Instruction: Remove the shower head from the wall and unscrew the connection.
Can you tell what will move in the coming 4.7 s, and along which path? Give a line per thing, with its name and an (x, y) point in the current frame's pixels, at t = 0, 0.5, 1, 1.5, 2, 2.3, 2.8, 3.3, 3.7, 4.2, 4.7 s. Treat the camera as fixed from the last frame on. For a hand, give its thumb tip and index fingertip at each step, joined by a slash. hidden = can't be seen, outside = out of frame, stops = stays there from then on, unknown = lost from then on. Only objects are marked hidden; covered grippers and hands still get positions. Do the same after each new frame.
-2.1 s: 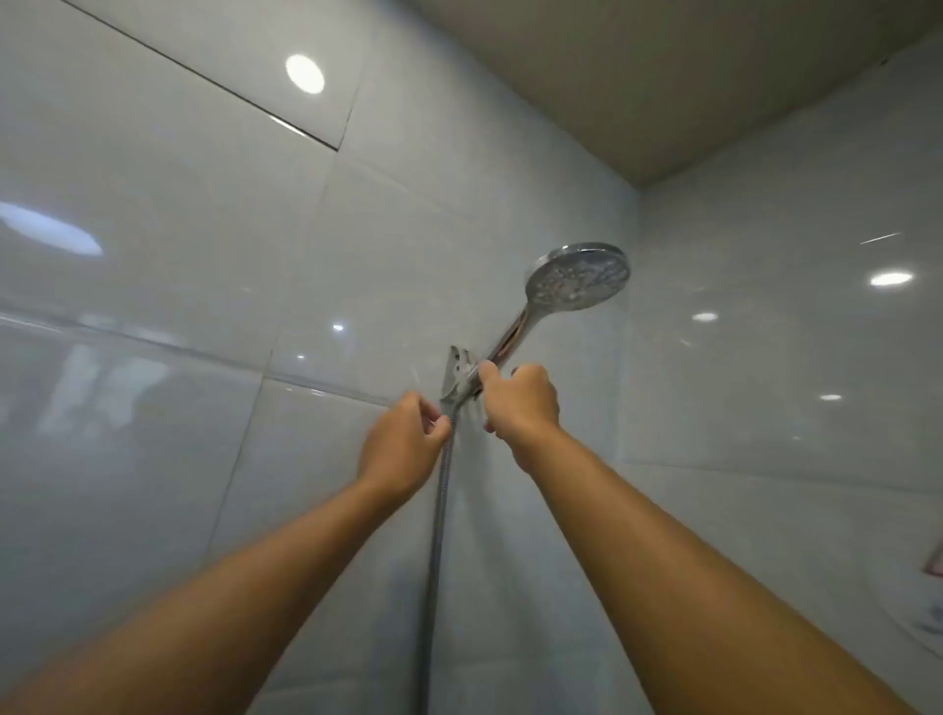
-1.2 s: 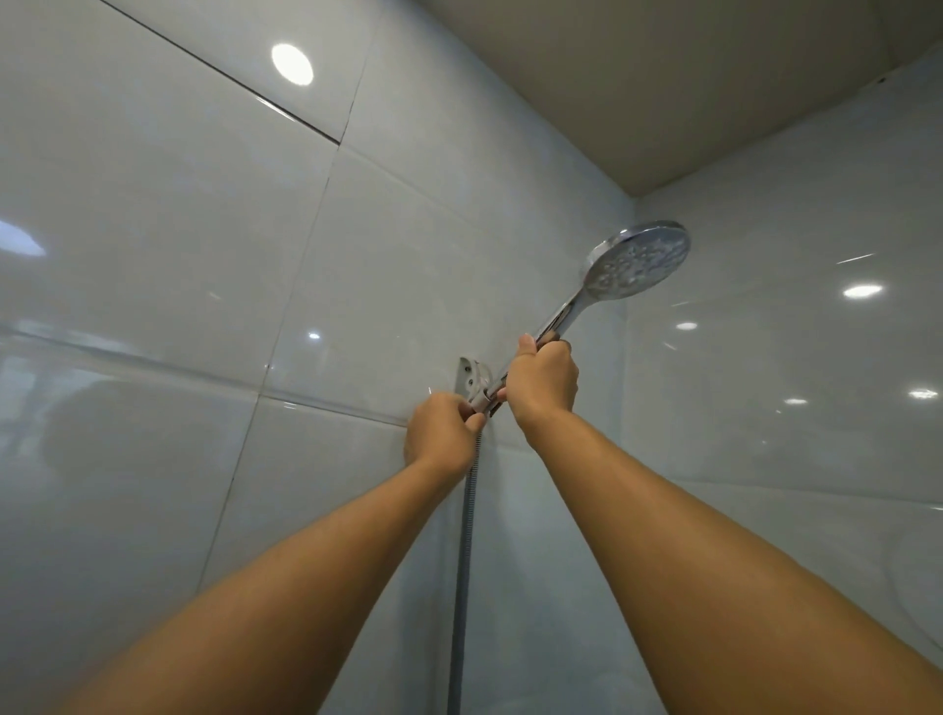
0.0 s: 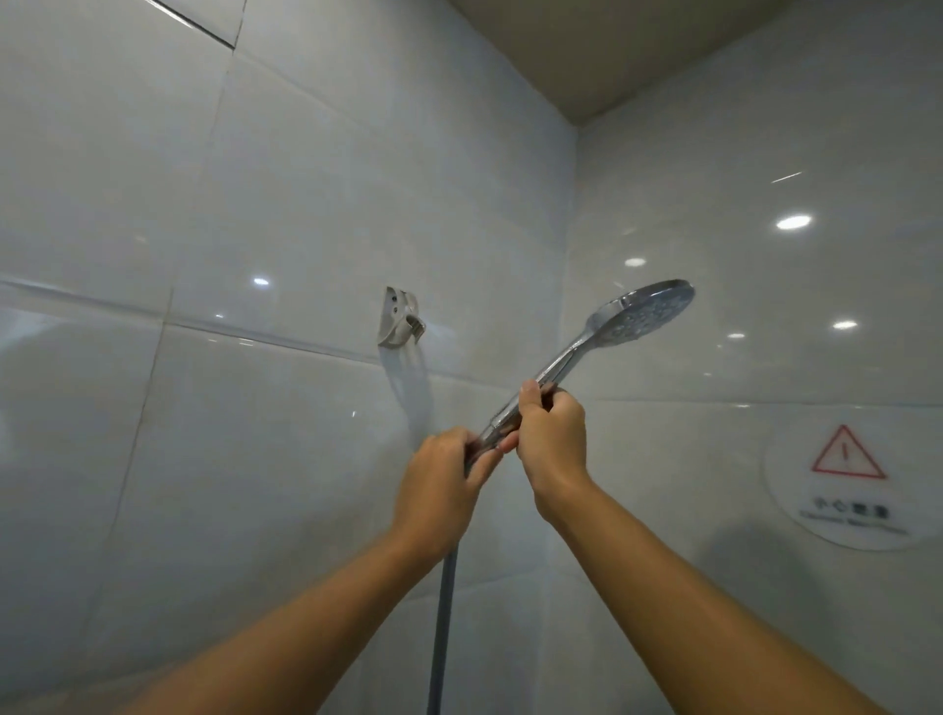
chrome shower head: (586, 341) (614, 499) outside outside outside outside outside outside outside outside outside
gray shower hose: (445, 597) outside outside outside outside outside outside outside outside outside outside
left hand: (502, 446)/(490, 454) (535, 641)/(523, 663) outside outside outside outside outside outside outside outside outside
right hand: (530, 379)/(516, 400) (558, 552)/(542, 581) outside outside outside outside outside outside outside outside outside

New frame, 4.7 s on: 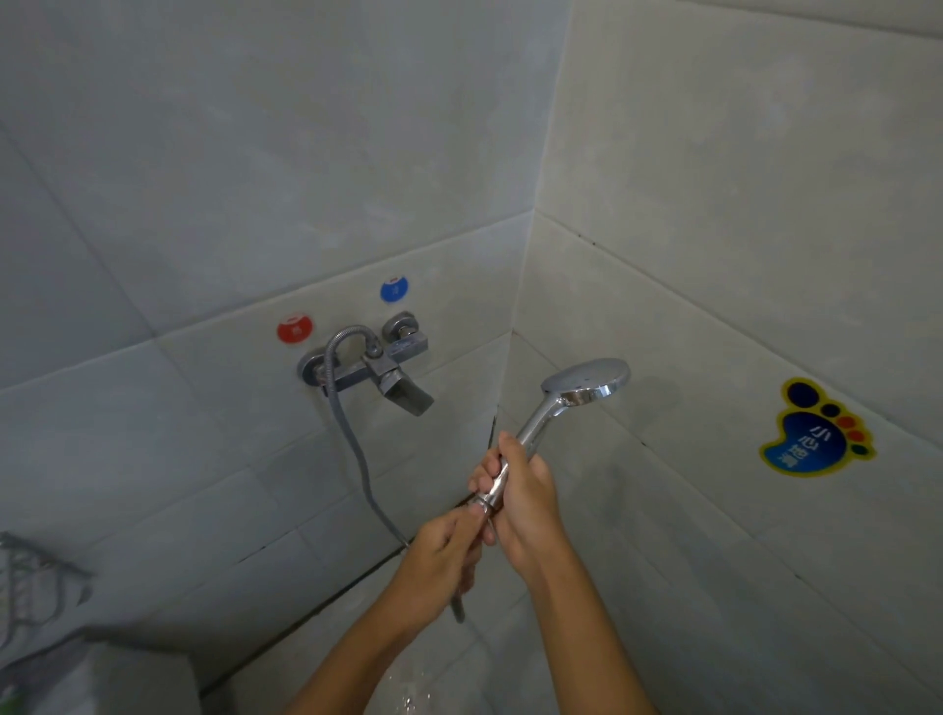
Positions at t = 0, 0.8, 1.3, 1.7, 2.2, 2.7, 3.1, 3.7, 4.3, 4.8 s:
chrome shower head: (554, 402) (554, 413) (552, 411) (560, 413) (561, 417) (564, 420) (559, 419) (566, 430) (571, 449) (567, 453)
gray shower hose: (382, 516) (357, 538) (378, 522) (369, 537) (369, 541) (375, 530) (363, 542) (374, 533) (366, 548) (375, 544)
left hand: (481, 505)/(487, 546) (489, 525)/(473, 522) (495, 524)/(480, 533) (478, 518)/(487, 542) (482, 519)/(485, 529) (485, 524)/(486, 537) (493, 529)/(480, 528) (488, 530)/(481, 545) (489, 542)/(483, 563) (490, 551)/(476, 561)
right hand: (498, 434)/(496, 467) (496, 439)/(496, 466) (496, 440)/(496, 466) (502, 440)/(503, 465) (503, 442)/(505, 464) (505, 444)/(507, 466) (503, 445)/(503, 467) (510, 453)/(510, 472) (513, 467)/(516, 485) (510, 469)/(512, 487)

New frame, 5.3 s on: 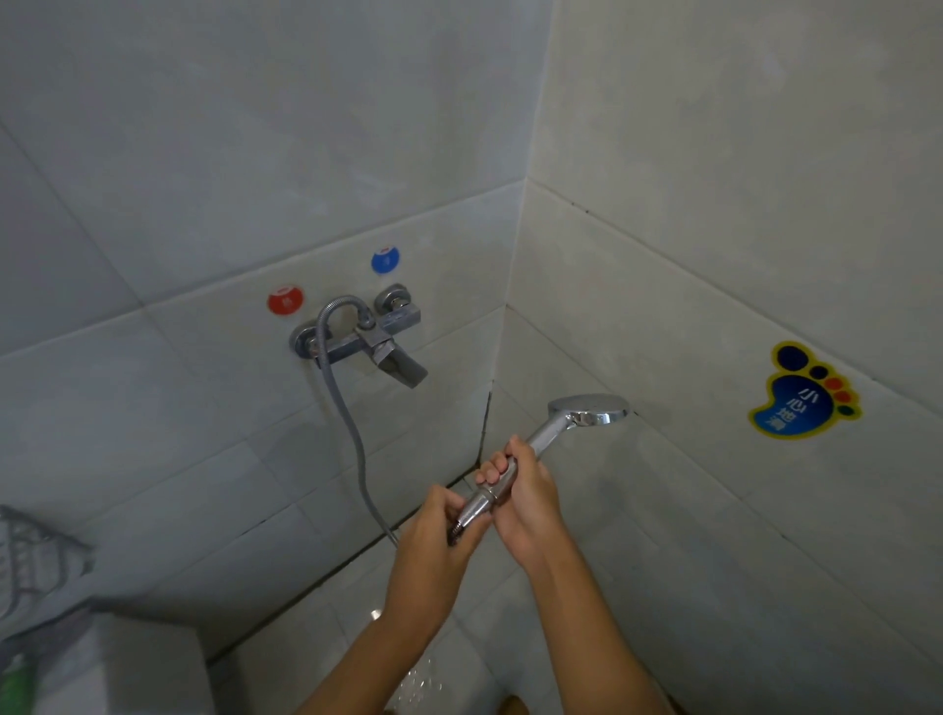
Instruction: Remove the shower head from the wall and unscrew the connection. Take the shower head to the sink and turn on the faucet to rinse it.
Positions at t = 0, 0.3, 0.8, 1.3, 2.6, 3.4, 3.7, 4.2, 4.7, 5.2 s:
chrome shower head: (561, 420) (562, 415) (562, 411) (572, 409) (546, 416) (533, 546) (533, 594) (514, 608) (519, 608) (504, 580)
gray shower hose: (370, 504) (364, 513) (372, 500) (366, 505) (354, 497) (361, 460) (383, 524) (404, 568) (401, 568) (374, 480)
left hand: (492, 519)/(471, 520) (474, 499)/(480, 533) (477, 503)/(480, 535) (491, 528)/(468, 508) (351, 362)/(360, 384) (460, 543)/(464, 546) (471, 606)/(473, 610) (481, 665)/(480, 663) (471, 657)/(467, 652) (468, 603)/(471, 599)
right hand: (504, 438)/(507, 457) (507, 435)/(510, 454) (505, 433)/(506, 450) (513, 427)/(515, 443) (496, 432)/(500, 450) (502, 574)/(512, 594) (506, 618)/(511, 640) (495, 627)/(500, 651) (501, 632)/(510, 649) (479, 609)/(488, 626)

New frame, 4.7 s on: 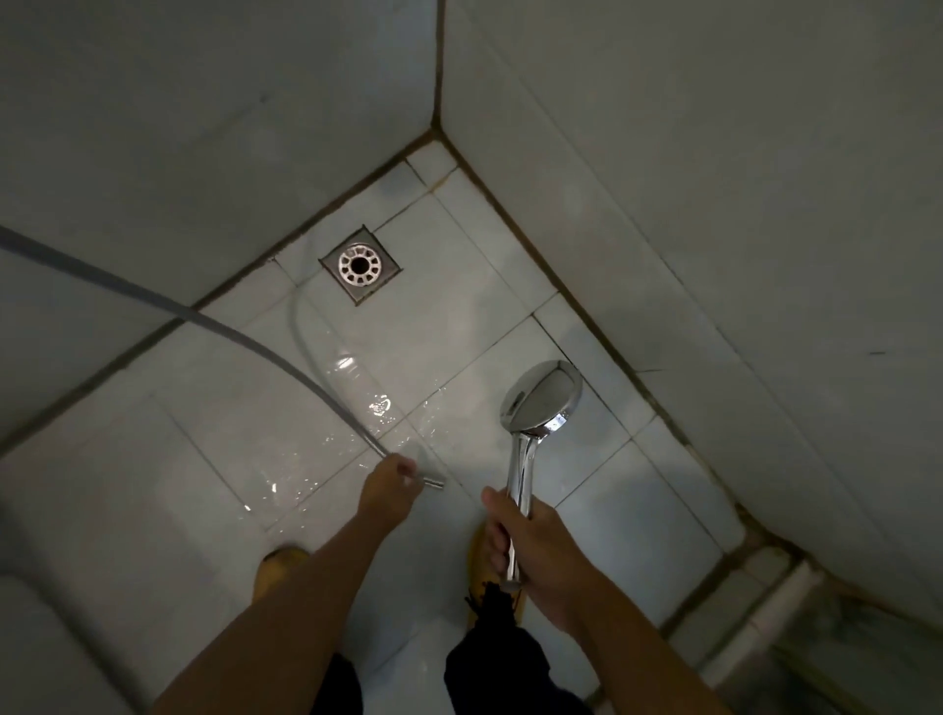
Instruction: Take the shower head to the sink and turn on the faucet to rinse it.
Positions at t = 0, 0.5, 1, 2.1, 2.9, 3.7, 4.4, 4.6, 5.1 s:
chrome shower head: (526, 439) (513, 568) hidden hidden hidden hidden hidden hidden hidden
gray shower hose: (250, 342) (184, 465) stops
left hand: (420, 487)/(414, 477) outside/(273, 664) unknown
right hand: (480, 493)/(500, 535) outside unknown

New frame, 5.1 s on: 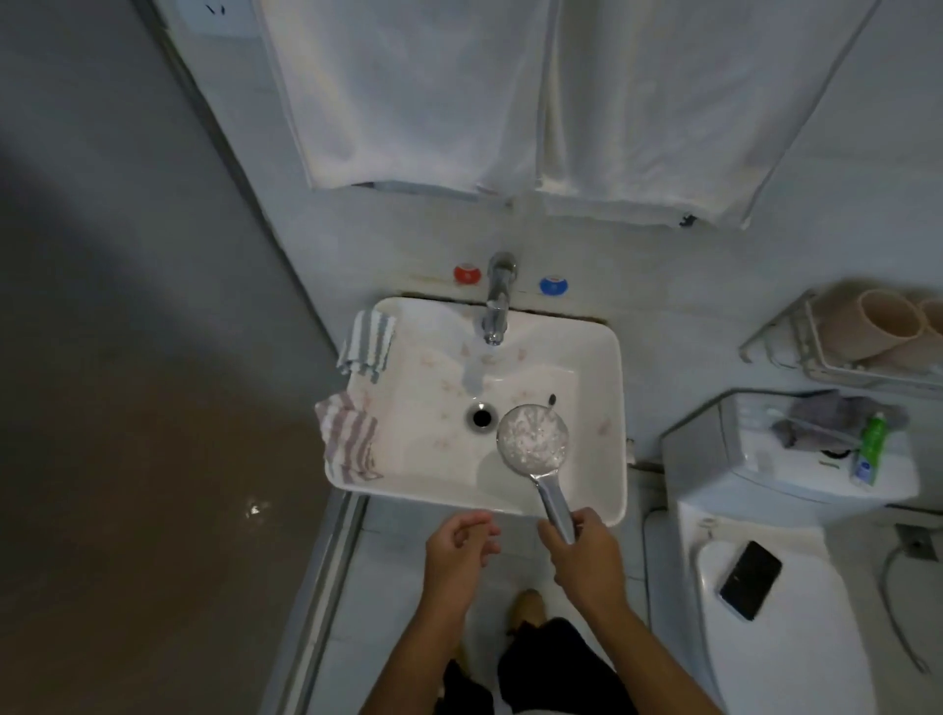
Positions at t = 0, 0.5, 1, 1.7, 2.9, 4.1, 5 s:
chrome shower head: (544, 476) (524, 428) (507, 407) (491, 405) stops
left hand: (483, 529)/(493, 522) (445, 420)/(453, 412) (483, 307)/(481, 290) (491, 307)/(491, 284) (502, 282)/(499, 277) (500, 276)/(515, 306) (499, 289)/(514, 311)
right hand: (539, 526)/(557, 539) (518, 463)/(530, 475) (501, 440)/(514, 453) (486, 434)/(498, 445) (488, 439)/(498, 453) (481, 436)/(494, 449) (482, 427)/(493, 442)

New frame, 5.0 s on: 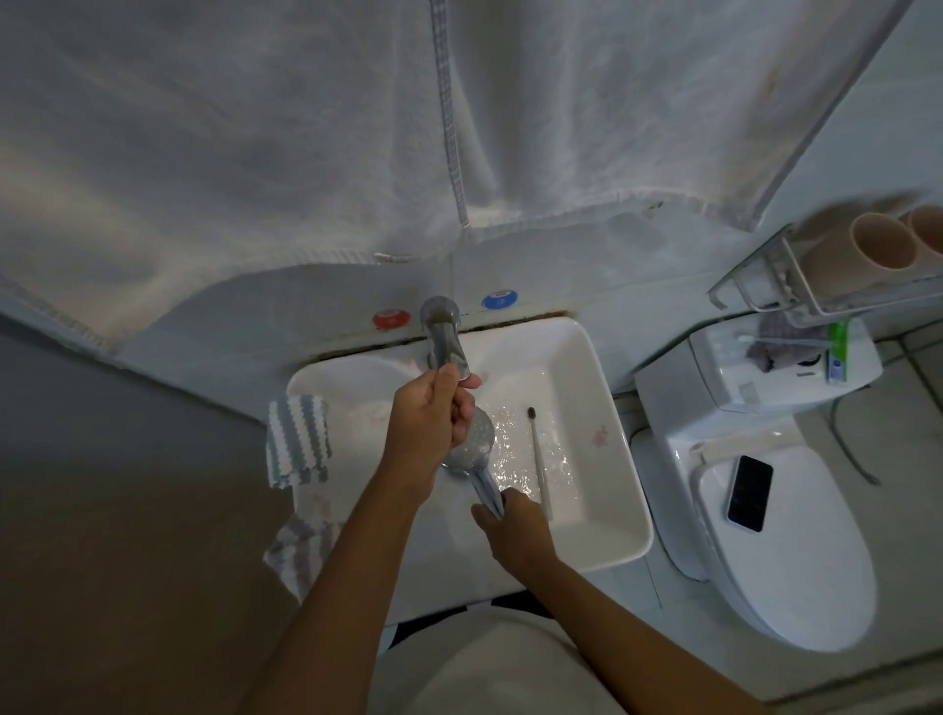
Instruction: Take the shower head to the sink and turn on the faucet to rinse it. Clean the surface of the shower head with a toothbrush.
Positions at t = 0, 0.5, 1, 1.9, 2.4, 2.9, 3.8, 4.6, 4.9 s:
chrome shower head: (477, 469) (471, 465) (479, 457) (465, 465) (461, 460) (460, 468) (460, 471) (441, 474) (440, 473)
left hand: (449, 367)/(477, 384) (411, 384)/(453, 403) (414, 398)/(460, 424) (474, 494)/(486, 501) (467, 487)/(479, 492) (465, 497)/(476, 502) (466, 500)/(476, 505) (446, 499)/(449, 515) (447, 497)/(450, 512)
right hand: (474, 504)/(493, 516) (470, 500)/(489, 512) (480, 491)/(499, 498) (540, 475)/(545, 490) (457, 355)/(426, 288) (438, 366)/(435, 334) (456, 356)/(438, 339) (548, 476)/(550, 472) (535, 482)/(535, 491)

